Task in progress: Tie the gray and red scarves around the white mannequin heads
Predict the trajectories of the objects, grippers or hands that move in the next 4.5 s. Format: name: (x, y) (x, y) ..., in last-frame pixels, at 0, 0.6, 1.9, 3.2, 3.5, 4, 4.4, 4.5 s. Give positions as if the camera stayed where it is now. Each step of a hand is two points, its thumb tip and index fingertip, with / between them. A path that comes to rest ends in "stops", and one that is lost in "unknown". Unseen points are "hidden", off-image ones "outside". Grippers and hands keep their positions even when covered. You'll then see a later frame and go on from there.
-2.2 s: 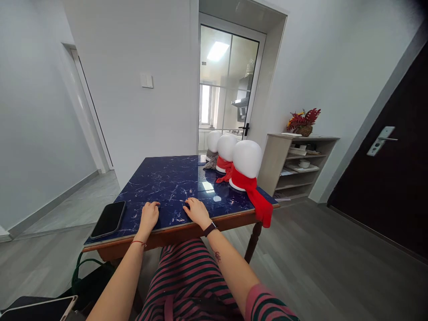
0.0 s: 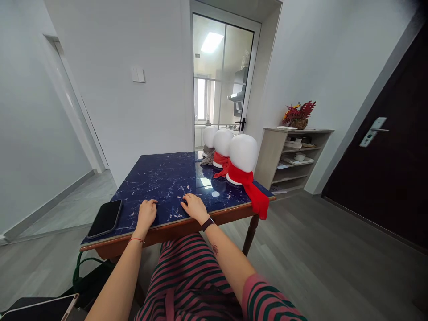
left hand: (152, 204)/(157, 202) (153, 204)/(157, 203) (152, 203)/(157, 203) (153, 203)/(157, 203) (153, 205)/(157, 202) (211, 193)/(213, 182) (233, 186)/(229, 173) (233, 186)/(231, 174)
right hand: (182, 203)/(182, 199) (182, 203)/(182, 199) (182, 202)/(183, 198) (237, 183)/(237, 181) (254, 178)/(258, 176) (250, 172)/(248, 174) (248, 169)/(245, 171) unknown

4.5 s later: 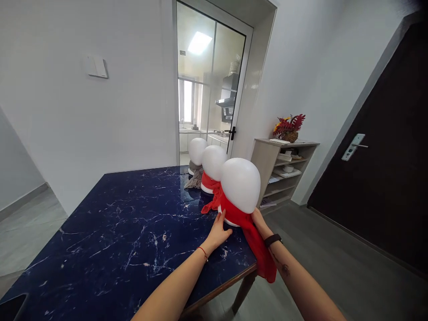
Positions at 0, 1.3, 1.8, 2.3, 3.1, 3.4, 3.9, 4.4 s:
white mannequin head: (240, 188) (145, 177) (144, 179) stops
bright red scarf: (248, 226) (152, 226) stops
left hand: (230, 232)/(226, 209) (137, 208)/(132, 198) unknown

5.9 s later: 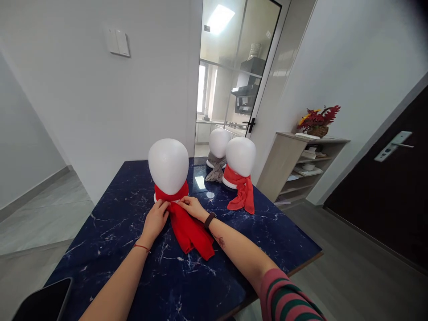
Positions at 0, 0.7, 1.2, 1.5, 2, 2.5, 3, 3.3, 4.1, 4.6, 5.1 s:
bright red scarf: (180, 218) (181, 219) (179, 218) (177, 216) (177, 217) (175, 215) (175, 215) (175, 214) (171, 212) (175, 209) (175, 211)
left hand: (168, 210)/(173, 207) (170, 210)/(171, 207) (163, 210)/(164, 211) (161, 212)/(165, 204) (170, 210)/(167, 206) (159, 211)/(158, 212) (159, 213)/(164, 210) (165, 210)/(162, 212) (140, 210)/(145, 205) (167, 210)/(171, 202) (161, 203)/(159, 205)
right hand: (178, 203)/(179, 206) (177, 205)/(178, 207) (178, 203)/(179, 207) (181, 201)/(182, 205) (178, 204)/(182, 205) (180, 202)/(182, 204) (180, 202)/(182, 204) (180, 201)/(182, 204) (191, 194)/(192, 196) (189, 194)/(194, 190) (198, 194)/(199, 189)

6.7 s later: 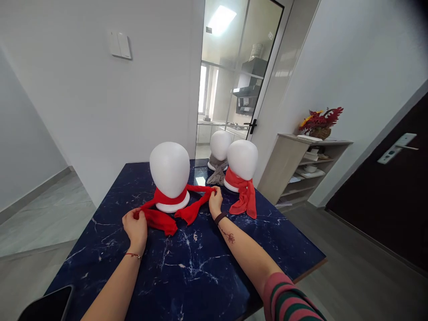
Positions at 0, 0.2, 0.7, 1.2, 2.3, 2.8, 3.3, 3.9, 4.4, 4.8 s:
bright red scarf: (167, 202) (167, 201) (166, 201) (160, 198) (198, 200) (197, 201) (162, 197) (145, 180) (201, 212) (200, 209)
left hand: (142, 212)/(142, 209) (153, 210)/(148, 206) (166, 211)/(159, 205) (166, 212)/(160, 205) (163, 212)/(160, 204) stops
right hand: (214, 192)/(211, 189) (214, 192)/(212, 189) (204, 182)/(207, 177) (162, 126)/(161, 126) (228, 195)/(222, 193) (211, 214)/(211, 210) (201, 162)/(200, 164) (149, 129)/(146, 125) unknown

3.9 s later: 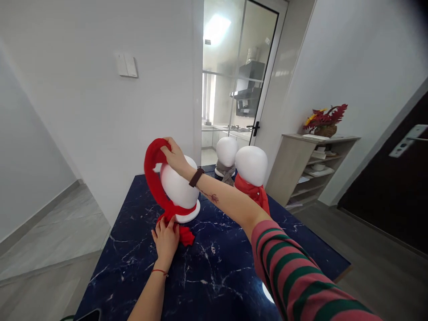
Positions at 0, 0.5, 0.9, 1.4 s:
bright red scarf: (160, 195) (215, 222) stops

